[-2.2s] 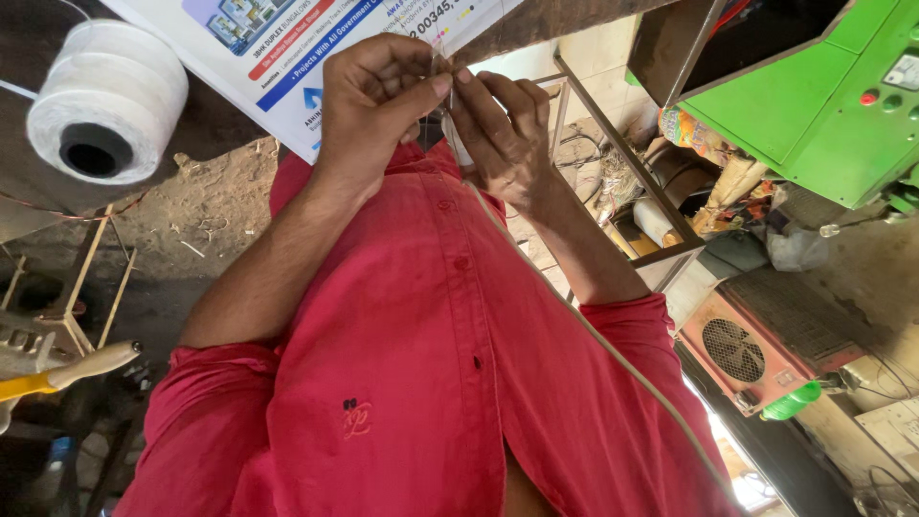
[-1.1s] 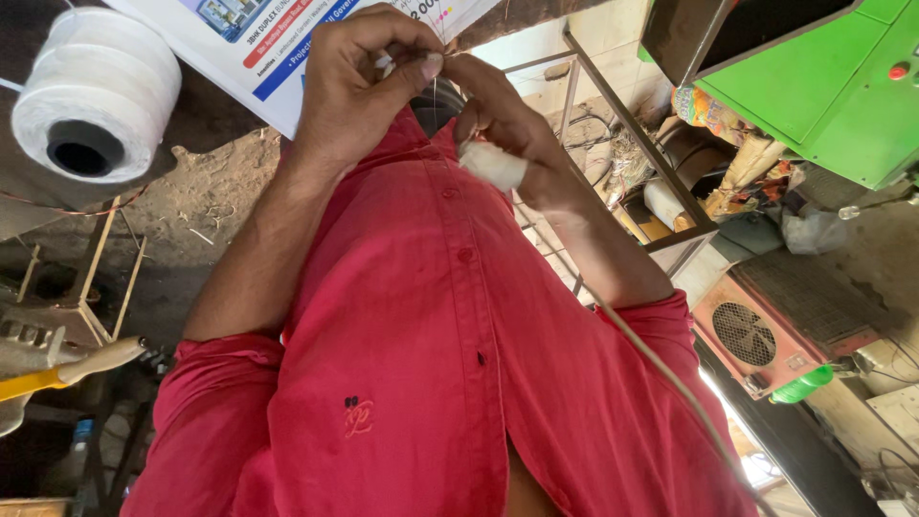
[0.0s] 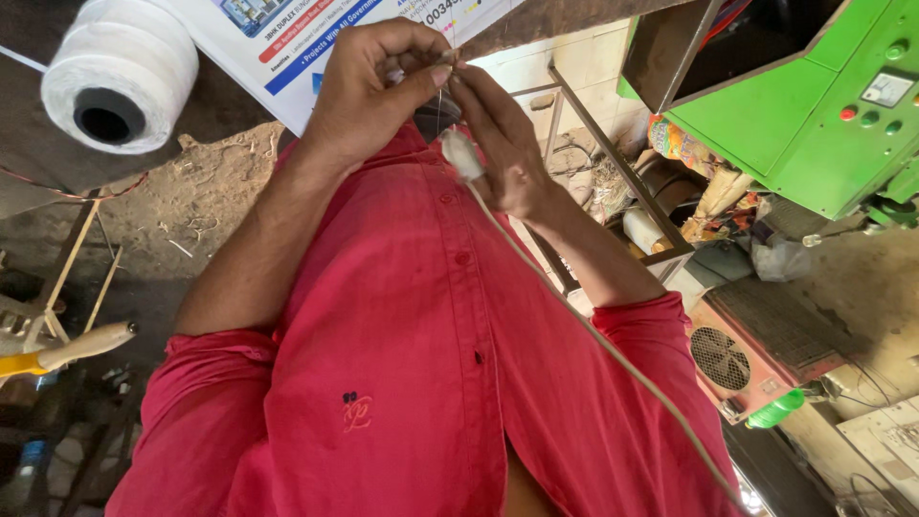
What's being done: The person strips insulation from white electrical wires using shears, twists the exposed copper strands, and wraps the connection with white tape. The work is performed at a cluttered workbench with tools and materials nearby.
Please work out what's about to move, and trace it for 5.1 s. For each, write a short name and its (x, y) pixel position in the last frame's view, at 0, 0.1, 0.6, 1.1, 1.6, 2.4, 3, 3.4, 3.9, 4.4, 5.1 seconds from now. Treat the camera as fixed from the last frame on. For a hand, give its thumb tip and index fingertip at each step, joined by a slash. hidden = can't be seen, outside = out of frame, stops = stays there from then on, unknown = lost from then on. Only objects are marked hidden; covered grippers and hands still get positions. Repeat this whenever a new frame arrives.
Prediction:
thin copper wire: (441, 83) (441, 82) (437, 77) (438, 68) (435, 77) (443, 70) (444, 61) (447, 69) (445, 56) (441, 67) (448, 69)
small metal blade: (448, 56) (448, 58) (440, 60) (439, 58) (436, 63) (440, 69) (440, 71) (445, 73) (444, 69) (443, 73) (446, 77)
left hand: (446, 72)/(452, 57) (441, 73)/(446, 59) (441, 81)/(443, 69) (436, 77)/(440, 68) (437, 76)/(438, 68) (439, 86)/(444, 72) (440, 90)/(445, 77) (439, 89)/(444, 75) (437, 93)/(442, 78) stops
right hand: (446, 133)/(448, 80) (452, 145)/(449, 84) (483, 93)/(466, 78) (450, 116)/(448, 82) (474, 136)/(472, 86) (445, 91)/(454, 75) (446, 96)/(461, 80) (443, 93)/(455, 75) (450, 107)/(472, 89) (429, 108)/(452, 90) (476, 87)/(468, 78)

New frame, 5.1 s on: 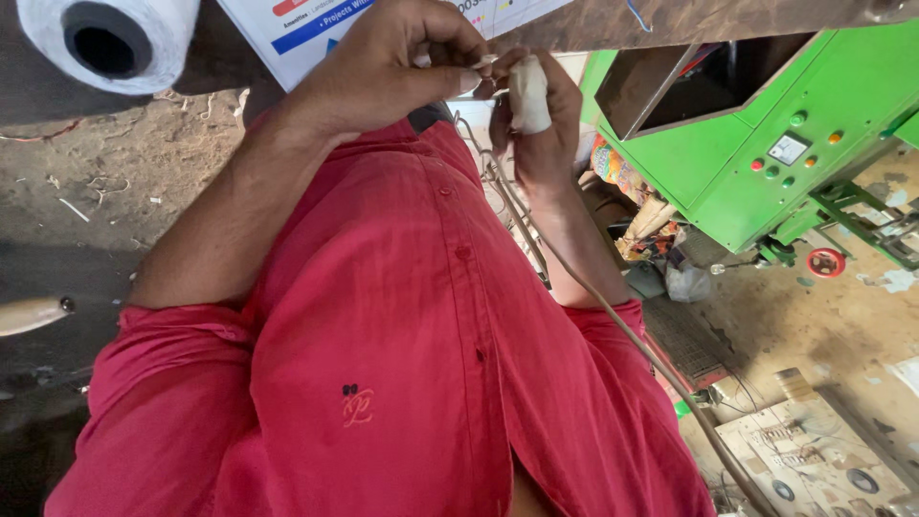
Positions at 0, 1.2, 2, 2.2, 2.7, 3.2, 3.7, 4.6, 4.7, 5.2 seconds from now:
left hand: (475, 81)/(481, 66) (481, 88)/(487, 73) (475, 83)/(481, 67) (475, 79)/(482, 67) (479, 84)/(485, 68) (474, 88)/(487, 72) (473, 87)/(488, 66) (489, 91)/(481, 65) (489, 86)/(479, 60) (489, 82)/(476, 48)
right hand: (515, 79)/(504, 68) (459, 147)/(479, 127) (512, 98)/(506, 86) (478, 104)/(523, 82) (490, 85)/(512, 84) (489, 84)/(508, 83) (495, 112)/(496, 89) (504, 126)/(516, 114) (506, 123)/(517, 110) (482, 112)/(492, 98)

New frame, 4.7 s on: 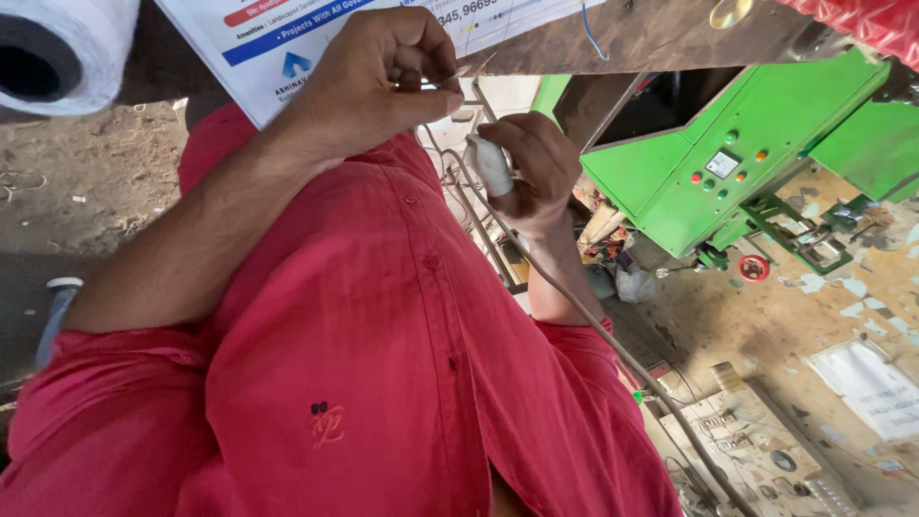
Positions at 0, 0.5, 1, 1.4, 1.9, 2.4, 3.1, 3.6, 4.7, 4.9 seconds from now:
thin copper wire: (472, 72) (456, 67) (468, 68) (464, 89) (491, 95) (515, 103) (516, 95) (526, 91) (541, 102) (548, 96)
small metal blade: (459, 73) (447, 74) (458, 71) (468, 82) (491, 86) (502, 96) (511, 92) hidden hidden (546, 93)
left hand: (460, 101)/(450, 75) (460, 97)/(448, 63) (470, 101)/(458, 58) (458, 95)/(461, 71) (471, 91)/(474, 65) (485, 102)/(486, 82) (501, 83)/(487, 80) (520, 77)/(511, 71) (523, 97)/(517, 88) (525, 98)/(519, 91)
right hand: (476, 137)/(486, 126) (452, 126)/(462, 112) (493, 88)/(495, 77) (509, 108)/(505, 84) (502, 132)/(504, 107) (544, 141)/(535, 111) (549, 119)/(535, 95) (543, 114)/(528, 98) (561, 122)/(559, 105) (577, 106)/(579, 87)

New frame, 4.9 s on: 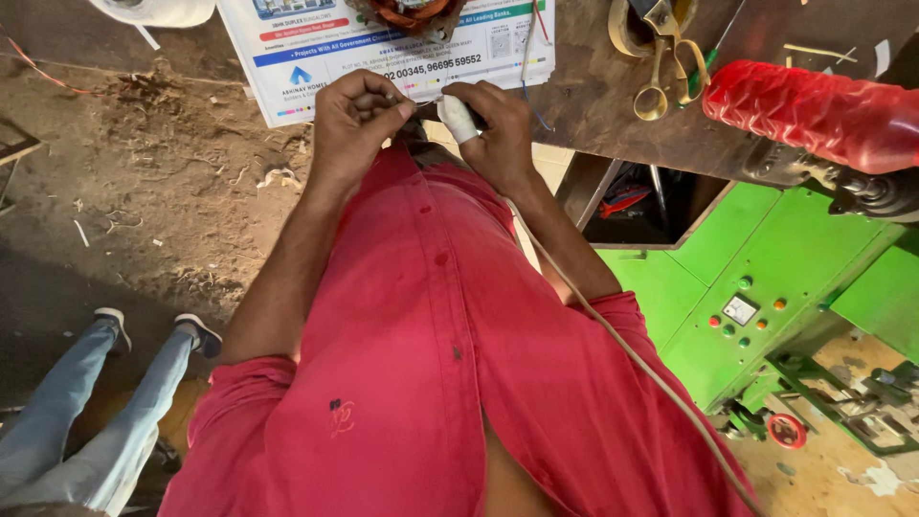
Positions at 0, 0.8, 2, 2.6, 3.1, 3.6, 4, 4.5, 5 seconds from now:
white insulated wire: hidden hidden hidden (350, 106) hidden hidden hidden (322, 88) (328, 91)
small metal blade: (425, 103) (410, 129) (424, 117) (399, 94) (379, 93) (337, 61) (331, 49) (336, 49) (345, 58)
left hand: (408, 106)/(401, 98) (409, 104)/(399, 96) (409, 110)/(398, 100) (386, 105)/(349, 82) (394, 93)/(369, 87) (376, 86)/(359, 75) (362, 84)/(351, 68) (366, 84)/(378, 82) (380, 82)/(370, 76)
right hand: (442, 104)/(444, 91) (422, 139)/(420, 125) (440, 128)/(441, 115) (423, 134)/(384, 61) (425, 140)/(372, 65) (416, 132)/(354, 55) (412, 127)/(356, 50) (425, 126)/(352, 57) (422, 134)/(358, 59)

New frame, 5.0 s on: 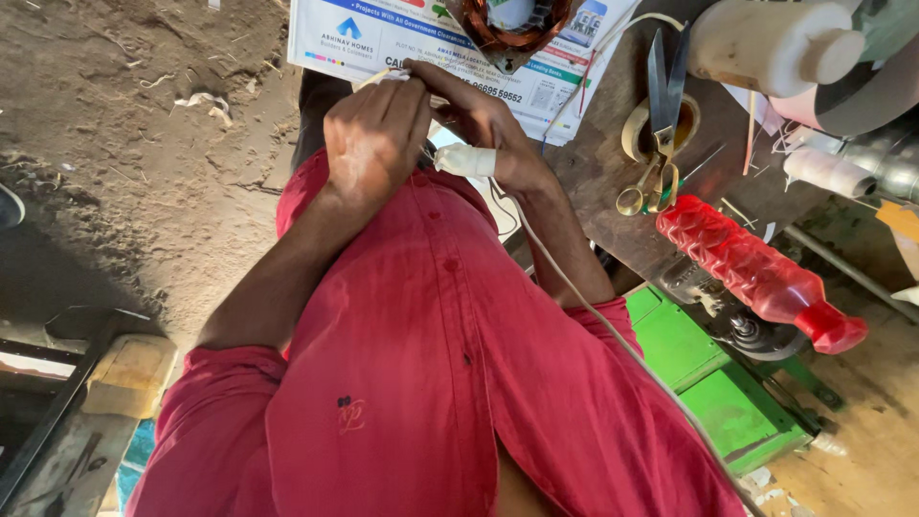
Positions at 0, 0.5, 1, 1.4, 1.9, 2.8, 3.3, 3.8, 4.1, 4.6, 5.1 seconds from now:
white insulated wire: (376, 79) (379, 82) (382, 85) (384, 87) (393, 88) (411, 99) (410, 98) (414, 113) (416, 122) (420, 136) (425, 121)
left hand: (423, 94)/(416, 85) (421, 102)/(431, 110) (424, 110)/(430, 109) (432, 106)/(428, 94) (429, 103)/(434, 117) (423, 105)/(435, 128) (434, 114)/(429, 109) (418, 107)/(429, 116) (425, 119)/(419, 108) (419, 106)/(420, 104) (414, 92)/(407, 116)
right hand: (454, 162)/(418, 67) (474, 161)/(428, 69) (455, 164)/(428, 67) (450, 169)/(426, 66) (444, 177)/(428, 75) (448, 182)/(434, 77) (445, 185)/(431, 76) (442, 188)/(430, 78) (442, 189)/(425, 77) (438, 189)/(423, 81) (431, 188)/(428, 79)

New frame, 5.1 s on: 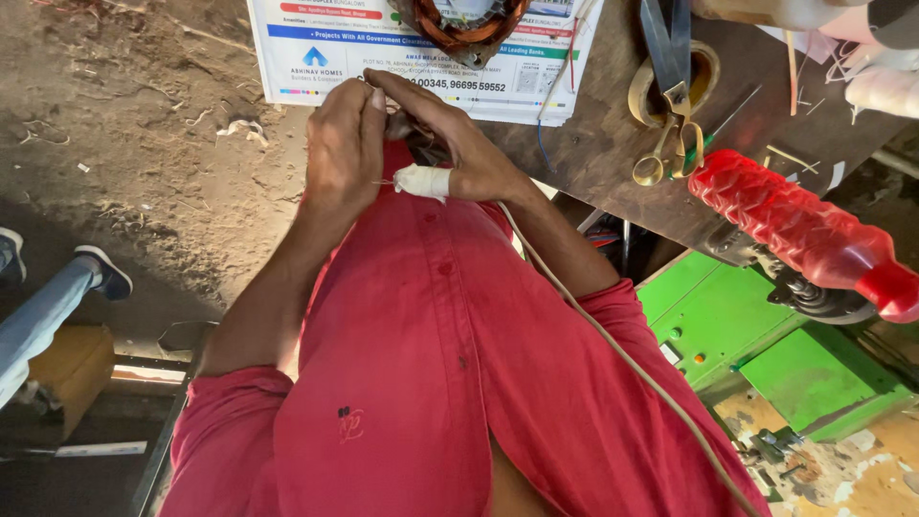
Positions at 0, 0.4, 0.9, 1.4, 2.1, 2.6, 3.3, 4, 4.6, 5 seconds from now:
white insulated wire: (389, 124) (390, 111) (398, 169) (404, 154) (404, 228) (400, 153) (417, 155) (749, 44) outside outside
thin copper wire: hidden hidden hidden (418, 122) (434, 132) (425, 140) hidden hidden hidden hidden
left hand: (372, 97)/(374, 122) (372, 104)/(378, 104) (396, 115)/(386, 126) (405, 143)/(404, 144) (415, 141)/(414, 143) (399, 165)/(401, 168) (375, 130)/(377, 131) (353, 126)/(359, 128) (318, 89)/(320, 83) (309, 10)/(314, 7)
right hand: (406, 191)/(378, 81) (413, 189)/(380, 84) (423, 205)/(413, 110) (443, 210)/(419, 165) (511, 182)/(441, 157) (438, 212)/(429, 178) (439, 250)/(432, 217) (635, 21)/outside outside outside

